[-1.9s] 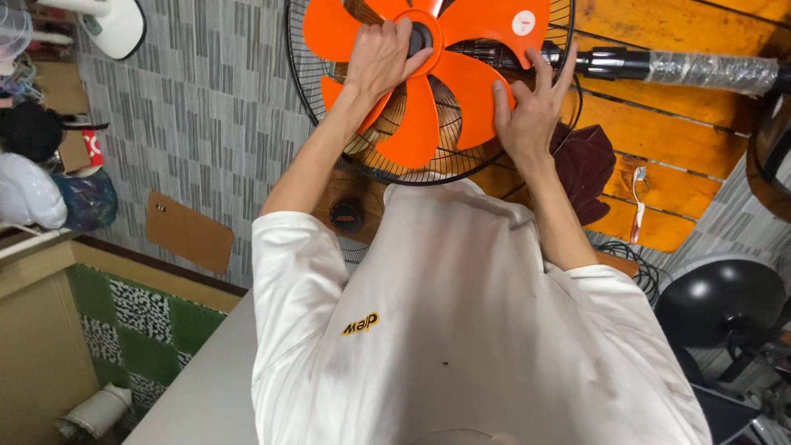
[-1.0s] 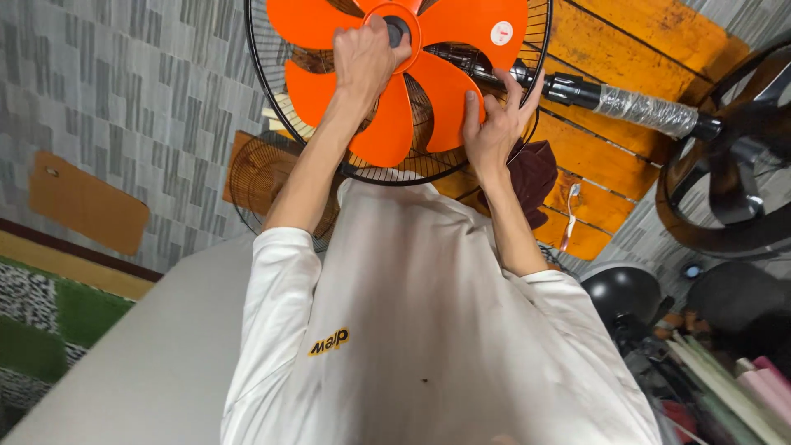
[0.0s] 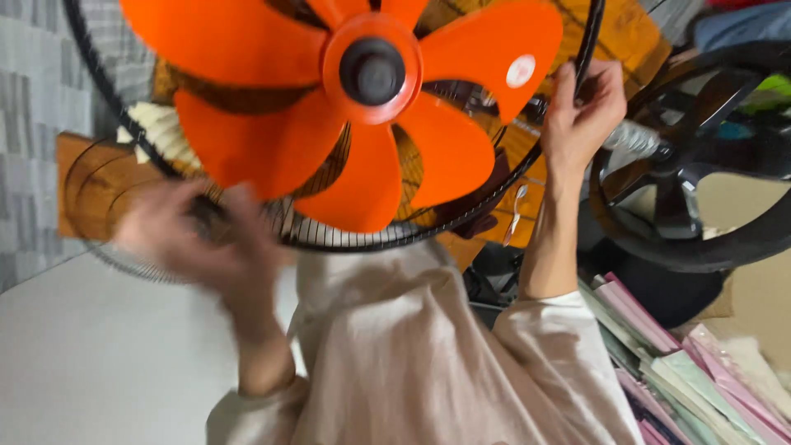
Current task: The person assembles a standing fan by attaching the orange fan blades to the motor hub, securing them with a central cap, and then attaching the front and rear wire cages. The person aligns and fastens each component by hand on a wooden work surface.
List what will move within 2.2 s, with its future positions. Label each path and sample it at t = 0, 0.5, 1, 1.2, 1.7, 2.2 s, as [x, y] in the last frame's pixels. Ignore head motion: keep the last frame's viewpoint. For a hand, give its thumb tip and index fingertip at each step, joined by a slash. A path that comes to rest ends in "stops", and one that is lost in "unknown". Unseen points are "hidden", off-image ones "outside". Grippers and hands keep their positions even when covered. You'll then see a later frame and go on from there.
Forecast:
left hand: [234, 185]/[201, 184] [202, 178]/[189, 170] [203, 182]/[177, 161] [201, 177]/[179, 166] [211, 196]/[194, 194] [203, 190]/[181, 166]
right hand: [571, 63]/[568, 74] [572, 68]/[576, 88] [563, 62]/[589, 88] [573, 74]/[578, 86] [564, 104]/[575, 91] [565, 99]/[576, 81]

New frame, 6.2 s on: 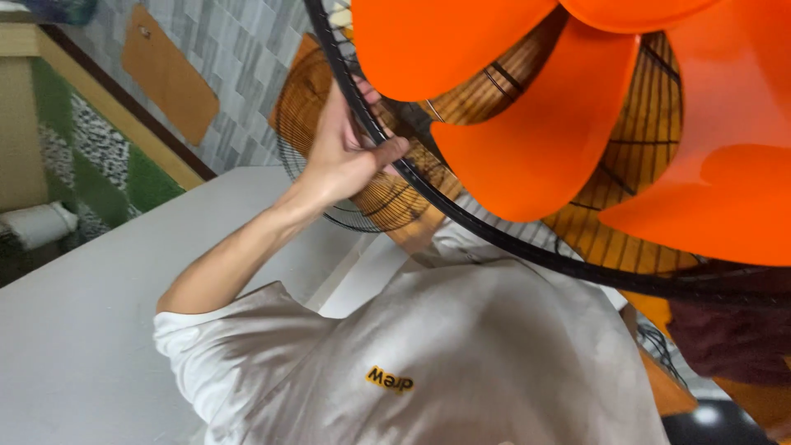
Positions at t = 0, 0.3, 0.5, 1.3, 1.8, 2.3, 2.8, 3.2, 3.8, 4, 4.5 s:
standing fan with orange blades and rear wire cage: [606, 62] [606, 87] [630, 88] [617, 101] [648, 14] outside [656, 8] [630, 25] [629, 63] [633, 58] outside
left hand: [410, 145]/[375, 70] [408, 136]/[375, 80] [413, 143]/[379, 90] [602, 259]/[637, 263] [627, 241]/[610, 246] [670, 259]/[649, 218] [686, 246]/[659, 201] [692, 247]/[657, 210] [682, 235]/[655, 204] [681, 242]/[610, 255] [673, 250]/[659, 280]

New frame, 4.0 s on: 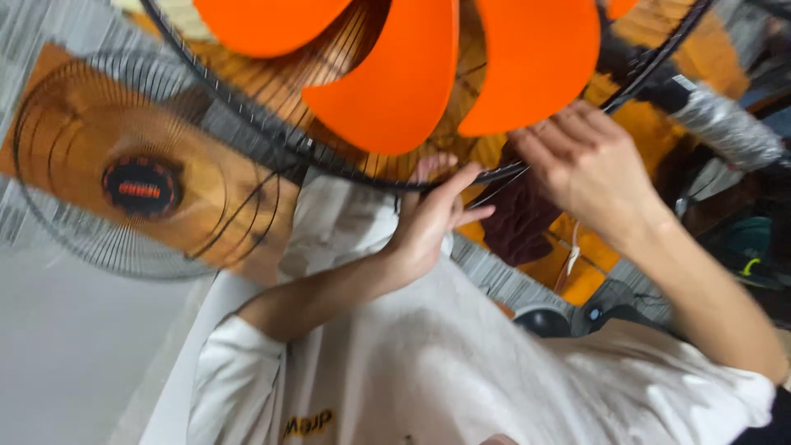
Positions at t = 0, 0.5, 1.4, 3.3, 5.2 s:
standing fan with orange blades and rear wire cage: [420, 31] outside outside outside outside
front wire cage with Senko badge: [141, 189] [141, 189] [141, 189] [141, 189] outside
left hand: [474, 170]/[439, 193] [472, 178]/[471, 202] [483, 181]/[460, 229] [306, 185]/[301, 172] unknown
right hand: [529, 154]/[512, 132] [719, 1]/outside outside [486, 388]/[465, 349] outside

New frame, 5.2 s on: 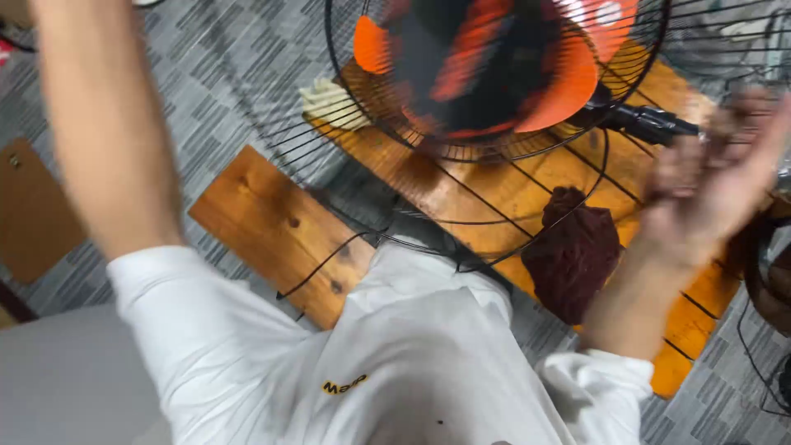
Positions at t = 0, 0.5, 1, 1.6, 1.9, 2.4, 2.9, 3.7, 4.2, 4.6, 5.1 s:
standing fan with orange blades and rear wire cage: [544, 87] [544, 87] [544, 87] [544, 87] [544, 87] [544, 87] [544, 87] [486, 123] [491, 124] [494, 112] [486, 122]
front wire cage with Senko badge: [476, 56] [588, 2] outside [497, 5] outside outside outside outside outside outside outside
right hand: [764, 116]/[733, 106] [743, 118]/[698, 133] [669, 106]/[639, 136] [662, 91]/[629, 109] [666, 100]/[641, 136] [651, 82]/[662, 95] [642, 66]/[654, 67] [627, 65]/[661, 56] [627, 41]/[665, 33] [632, 34]/[671, 21] [636, 42]/[666, 28]

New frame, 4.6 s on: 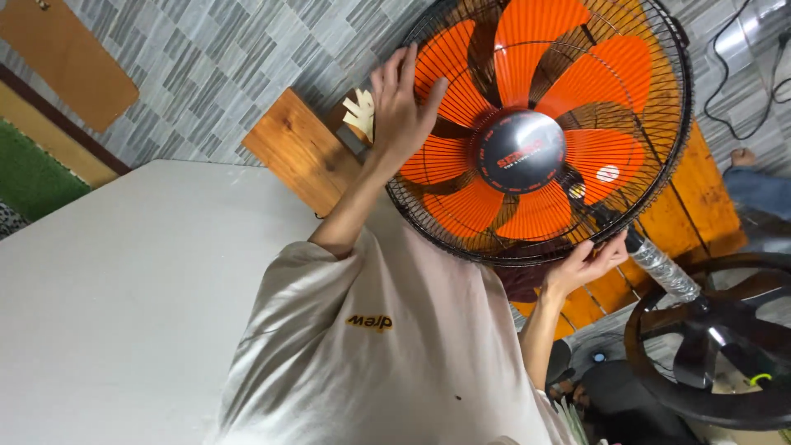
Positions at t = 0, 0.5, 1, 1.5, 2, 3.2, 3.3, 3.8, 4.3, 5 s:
standing fan with orange blades and rear wire cage: [525, 133] [524, 139] [520, 138] [509, 141] [504, 138] [480, 129] [488, 128] [477, 168] [466, 176] [479, 193]
front wire cage with Senko badge: [520, 151] [517, 153] [518, 151] [508, 154] [502, 155] [484, 138] [493, 138] [483, 167] [473, 177] [483, 194]
left hand: [442, 81]/[415, 42] [453, 53]/[436, 22] [464, 47]/[440, 37] [475, 39]/outside [492, 38]/[470, 7] [389, 69]/[387, 57] [399, 76]/[398, 55] [378, 168]/[378, 126] [383, 183]/[376, 143] [379, 191]/[382, 173]
right hand: [592, 242]/[630, 233] [595, 245]/[628, 232] [592, 242]/[625, 231] [590, 238]/[627, 228] [662, 163]/[652, 153] [560, 245]/[578, 226] [568, 248]/[578, 225] [544, 261]/[574, 233] [529, 258]/[559, 238] [519, 262]/[560, 247]

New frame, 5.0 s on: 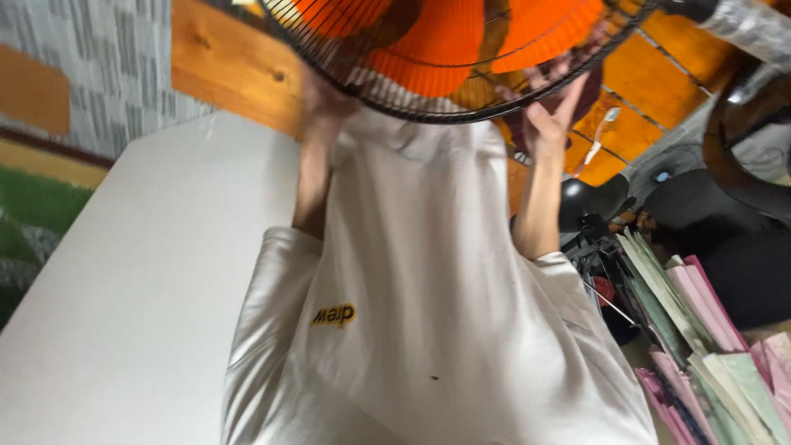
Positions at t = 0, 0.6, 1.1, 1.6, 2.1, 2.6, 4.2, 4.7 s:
standing fan with orange blades and rear wire cage: [451, 22] [478, 43] [480, 12] [471, 16] [464, 19] [464, 31] outside [498, 10]
front wire cage with Senko badge: [451, 19] [478, 43] [480, 12] [471, 16] [464, 19] [464, 31] outside [502, 6]
left hand: [307, 76]/[301, 48] [368, 106]/[306, 45] [368, 77]/[365, 41] [365, 103]/[322, 44] [351, 88]/[297, 34] [326, 71]/[303, 35] [328, 65]/[325, 40] [338, 60]/[343, 55]
right hand: [528, 102]/[586, 57] [489, 86]/[564, 53] [535, 80]/[545, 51] [486, 112]/[561, 70] [485, 110]/[561, 61] [485, 109]/[555, 61] unknown

